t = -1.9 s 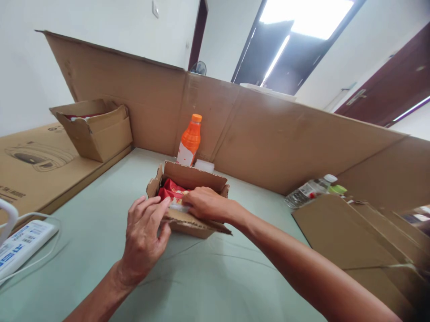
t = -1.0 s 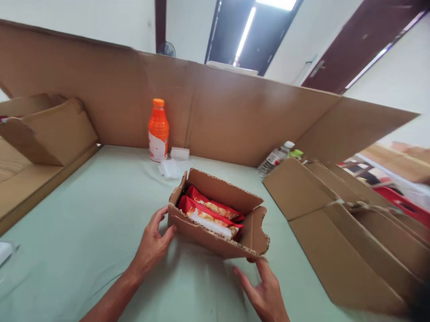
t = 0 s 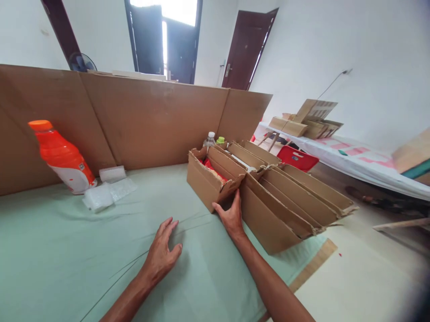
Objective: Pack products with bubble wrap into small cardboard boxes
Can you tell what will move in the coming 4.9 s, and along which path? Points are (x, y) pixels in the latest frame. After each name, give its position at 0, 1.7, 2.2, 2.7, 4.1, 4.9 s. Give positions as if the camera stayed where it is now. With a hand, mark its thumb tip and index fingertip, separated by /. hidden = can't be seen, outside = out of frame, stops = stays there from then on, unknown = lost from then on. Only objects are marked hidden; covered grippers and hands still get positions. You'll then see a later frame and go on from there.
small cardboard box with white and blue snack bags: hidden outside outside outside (54, 252) (52, 250)
long bubble wrap strip: (111, 194) (111, 194) (111, 194) (111, 194) (91, 181) (104, 182)
left hand: (176, 244)/(177, 223) outside outside unknown

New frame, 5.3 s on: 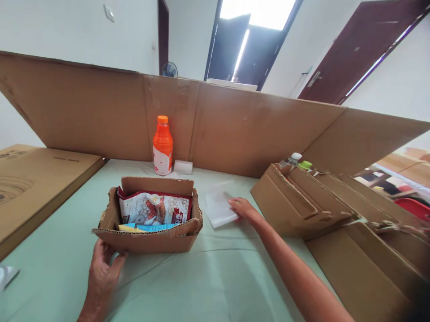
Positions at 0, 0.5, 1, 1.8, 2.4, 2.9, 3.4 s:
small cardboard box with white and blue snack bags: (152, 219) (155, 221) (168, 189) stops
long bubble wrap strip: (220, 206) (226, 212) (226, 212) (218, 259) (206, 319) outside outside
left hand: (127, 247)/(114, 231) (132, 251)/(119, 234) (147, 217)/(131, 203) (183, 304)/(187, 267) outside/(186, 281) outside outside/(172, 303)
right hand: (230, 196)/(231, 197) (189, 259)/(189, 235) (204, 218)/(205, 201) (228, 288)/(221, 286) outside outside outside

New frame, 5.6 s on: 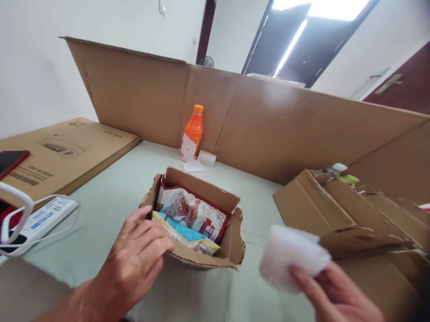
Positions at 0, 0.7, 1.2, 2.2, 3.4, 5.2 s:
small cardboard box with white and blue snack bags: (193, 224) (190, 231) (190, 227) (255, 259) outside outside
long bubble wrap strip: hidden (176, 215) (182, 225) (182, 225) hidden outside
left hand: (159, 241)/(174, 247) (157, 257)/(173, 260) (133, 248)/(126, 221) (219, 260)/(209, 245) outside outside/(333, 318)

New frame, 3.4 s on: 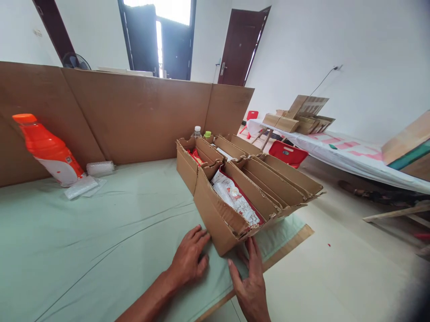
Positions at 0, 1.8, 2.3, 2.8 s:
long bubble wrap strip: hidden (193, 232) (148, 256) (142, 255)
left hand: (203, 262)/(211, 236) (177, 276)/(178, 231) (146, 255)/(148, 243) (138, 251)/(143, 239)
right hand: (233, 258)/(249, 238) (210, 237)/(208, 214) unknown

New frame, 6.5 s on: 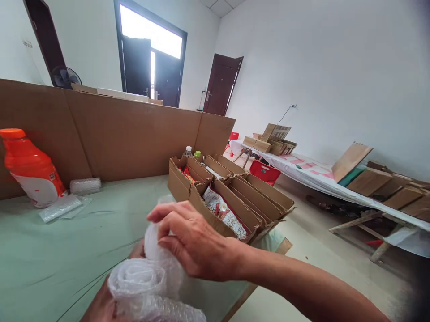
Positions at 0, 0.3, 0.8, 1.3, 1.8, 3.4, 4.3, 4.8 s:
long bubble wrap strip: (141, 291) (128, 270) (127, 258) (70, 228) (55, 207) (53, 211) stops
folded bubble wrap piece: (214, 172) (214, 172) (201, 150) (187, 125) (89, 188) (95, 191) stops
folded bubble wrap piece: hidden hidden hidden hidden hidden (212, 163) (68, 183) (68, 183)
left hand: (141, 302)/(141, 259) (127, 262)/(127, 258) (120, 260)/(129, 250) (73, 220)/(75, 219) (64, 215)/(47, 204) (75, 222)/(70, 206) (73, 223)/(65, 207) (66, 219)/(48, 206)
right hand: (163, 235)/(165, 245) (212, 157)/(209, 157) unknown

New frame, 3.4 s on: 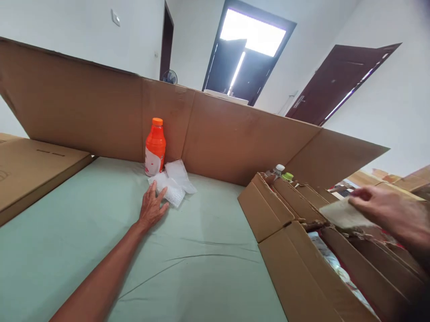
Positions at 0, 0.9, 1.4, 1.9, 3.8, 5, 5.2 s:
small cardboard box with white and blue snack bags: (322, 276) (322, 276) (322, 276) (322, 276) (322, 276) (322, 276) (229, 309)
folded bubble wrap piece: (344, 213) (170, 170) stops
left hand: (165, 203)/(166, 189) (166, 204)/(163, 188) (164, 200)/(157, 184) (160, 197)/(154, 184) (144, 198)/(134, 186) outside/(129, 297) outside/(164, 276)
right hand: (343, 188)/(342, 194) (297, 191)/(293, 191) unknown

